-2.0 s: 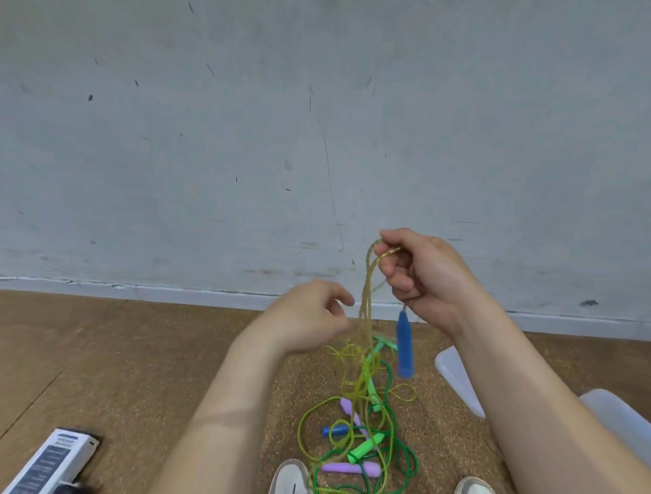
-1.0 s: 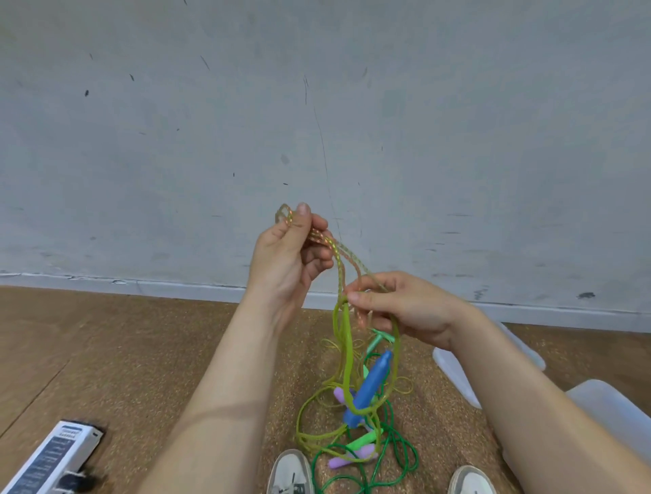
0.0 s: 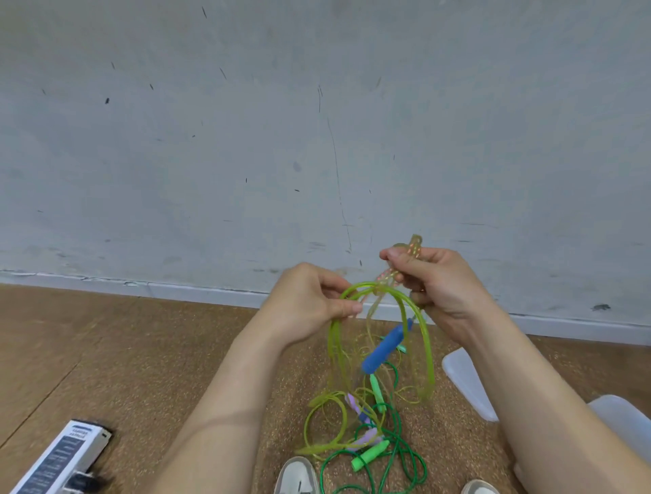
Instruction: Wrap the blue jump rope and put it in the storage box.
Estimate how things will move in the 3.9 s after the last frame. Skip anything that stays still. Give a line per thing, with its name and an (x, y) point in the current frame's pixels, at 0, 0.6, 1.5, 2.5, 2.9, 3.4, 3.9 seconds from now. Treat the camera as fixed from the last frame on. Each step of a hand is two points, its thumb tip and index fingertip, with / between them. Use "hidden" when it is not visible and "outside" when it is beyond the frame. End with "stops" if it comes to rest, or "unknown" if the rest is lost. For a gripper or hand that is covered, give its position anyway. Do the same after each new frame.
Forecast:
blue-handled jump rope: (395, 280) (400, 280) (388, 279) (404, 276) (369, 289) (354, 310) (418, 292)
yellow-green jump rope with purple handles: (351, 367) (327, 370) (313, 378) (326, 445) stops
left hand: (362, 305)/(360, 298) (313, 291)/(318, 283) (307, 257)/(309, 284) (376, 239)/(382, 270) (345, 174)/(365, 197) (153, 239)/(165, 238) (408, 394)/(412, 412)
right hand: (386, 256)/(379, 260) (384, 256)/(381, 266) (373, 300)/(371, 277) (411, 251)/(401, 270) (393, 247)/(361, 257) (385, 335)/(409, 346) (408, 235)/(390, 237)

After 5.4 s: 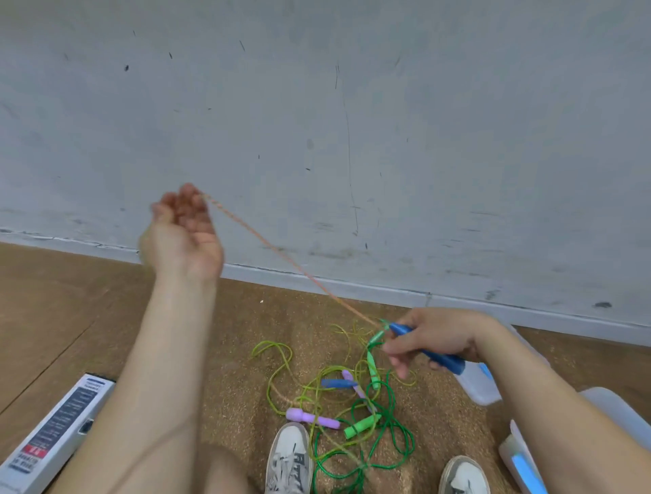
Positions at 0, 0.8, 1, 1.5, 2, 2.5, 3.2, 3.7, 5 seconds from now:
blue-handled jump rope: (376, 323) (432, 273) (398, 309) (379, 321) (395, 307) (410, 316) (365, 280) (405, 254) (376, 316)
left hand: (161, 201)/(174, 192) (421, 330)/(421, 358) (347, 212)/(359, 222) (290, 200)/(302, 197) (355, 247)/(353, 256) (402, 252)/(388, 275) (359, 210)/(350, 254) (377, 255)/(383, 260) (405, 296)/(380, 300)
right hand: (381, 349)/(397, 362) (435, 217)/(419, 221) (410, 236)/(355, 266) (347, 298)/(331, 301) (362, 291)/(380, 299) (362, 295)/(377, 302) (343, 290)/(360, 312) (376, 269)/(396, 270) (366, 342)/(387, 354)

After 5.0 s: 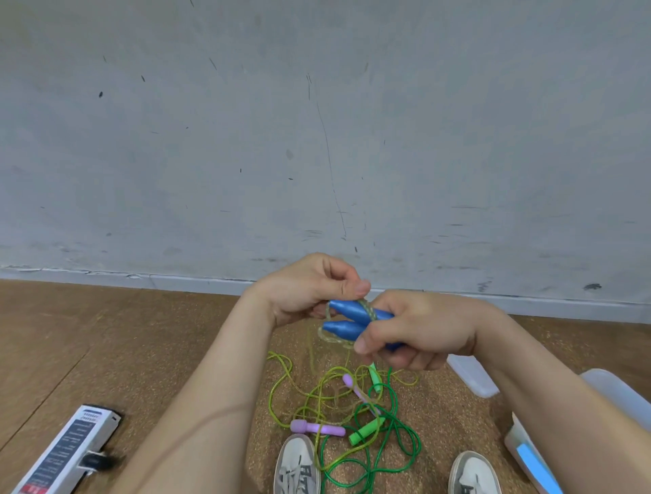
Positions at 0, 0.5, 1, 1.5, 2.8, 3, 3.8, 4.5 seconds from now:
blue-handled jump rope: (358, 321) (376, 265) (396, 266) (381, 300) (376, 283) (385, 264) (397, 290) (370, 314)
left hand: (383, 298)/(361, 304) (367, 268)/(379, 277) (383, 275)/(378, 276) (381, 278)/(378, 279) (390, 253)/(368, 286) (370, 267)/(380, 281) (394, 289)/(391, 288) (381, 293)/(373, 290)
right hand: (351, 348)/(371, 358) (364, 281)/(381, 297) (385, 283)/(413, 289) (367, 318)/(394, 316) (365, 319)/(400, 322) (358, 299)/(373, 304) (392, 306)/(409, 305) (381, 318)/(387, 316)

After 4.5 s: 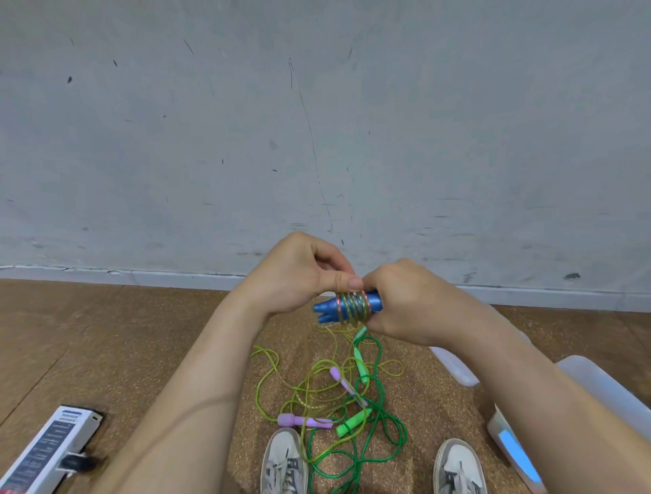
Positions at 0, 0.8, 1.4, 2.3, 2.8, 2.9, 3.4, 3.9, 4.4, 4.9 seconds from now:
blue-handled jump rope: (351, 307) (381, 242) (379, 289) (362, 271) (380, 259) (372, 271) (353, 308) (345, 281) (366, 248) (363, 284)
left hand: (362, 285)/(354, 282) (367, 263)/(373, 285) (371, 281)/(376, 280) (353, 288)/(359, 289) (370, 291)/(365, 295) (367, 286)/(362, 285) (364, 300)/(351, 289) (359, 290)/(345, 297) (354, 267)/(356, 284) (354, 274)/(349, 269)
right hand: (363, 310)/(368, 308) (381, 271)/(394, 247) (373, 302)/(384, 281) (364, 310)/(355, 262) (380, 282)/(396, 262) (369, 293)/(386, 271) (330, 334)/(364, 301) (334, 305)/(327, 288) (364, 244)/(363, 256) (361, 241)/(367, 294)

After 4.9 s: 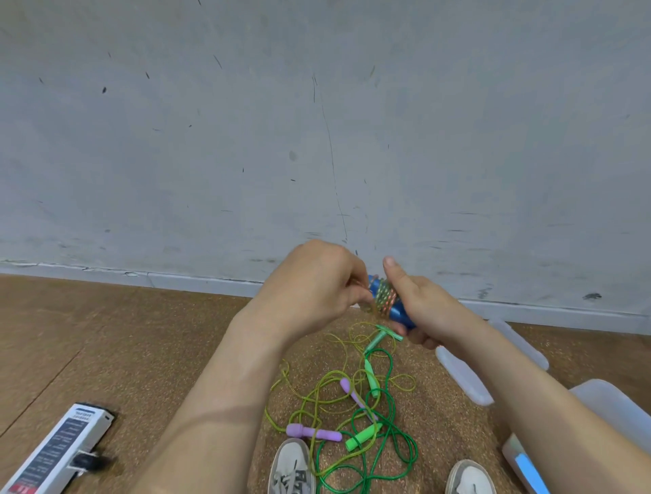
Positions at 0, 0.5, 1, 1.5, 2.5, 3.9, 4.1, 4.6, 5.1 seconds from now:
blue-handled jump rope: (384, 297) (382, 332) (404, 259) (408, 311) (421, 258) (395, 297) (406, 279) (413, 273) (408, 254)
left hand: (377, 287)/(371, 282) (388, 290)/(379, 292) (384, 274)/(388, 299) (402, 299)/(408, 296) (392, 266)/(398, 293) (385, 258)/(383, 256) (388, 256)/(389, 237) (390, 263)/(381, 230) (375, 201)/(374, 178)
right hand: (383, 255)/(388, 307) (350, 313)/(391, 344) (409, 232)/(396, 259) (395, 256)/(409, 313) (421, 241)/(414, 264) (396, 302)/(375, 304) (404, 273)/(378, 293) (405, 246)/(369, 273) (406, 229)/(362, 248)

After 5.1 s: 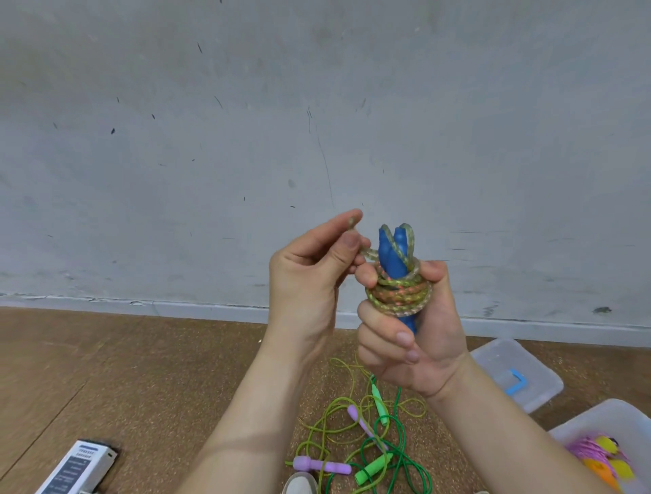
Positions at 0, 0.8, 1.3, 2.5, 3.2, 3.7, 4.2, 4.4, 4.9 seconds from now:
blue-handled jump rope: (399, 285) (380, 293) (384, 301) (364, 302) (358, 321) (363, 313) (386, 320) (386, 320) (415, 344)
left hand: (364, 235)/(362, 213) (351, 262)/(361, 257) (355, 272)/(363, 261) (345, 271)/(337, 273) (347, 292)/(348, 307) (359, 286)/(359, 318) (376, 299)/(356, 319) (364, 300)/(359, 325) (387, 332)/(391, 352)
right hand: (395, 261)/(353, 282) (386, 273)/(356, 293) (381, 278)/(356, 301) (355, 288)/(351, 279) (353, 297)/(347, 293) (360, 282)/(360, 291) (386, 295)/(372, 306) (376, 280)/(366, 296) (431, 345)/(419, 336)

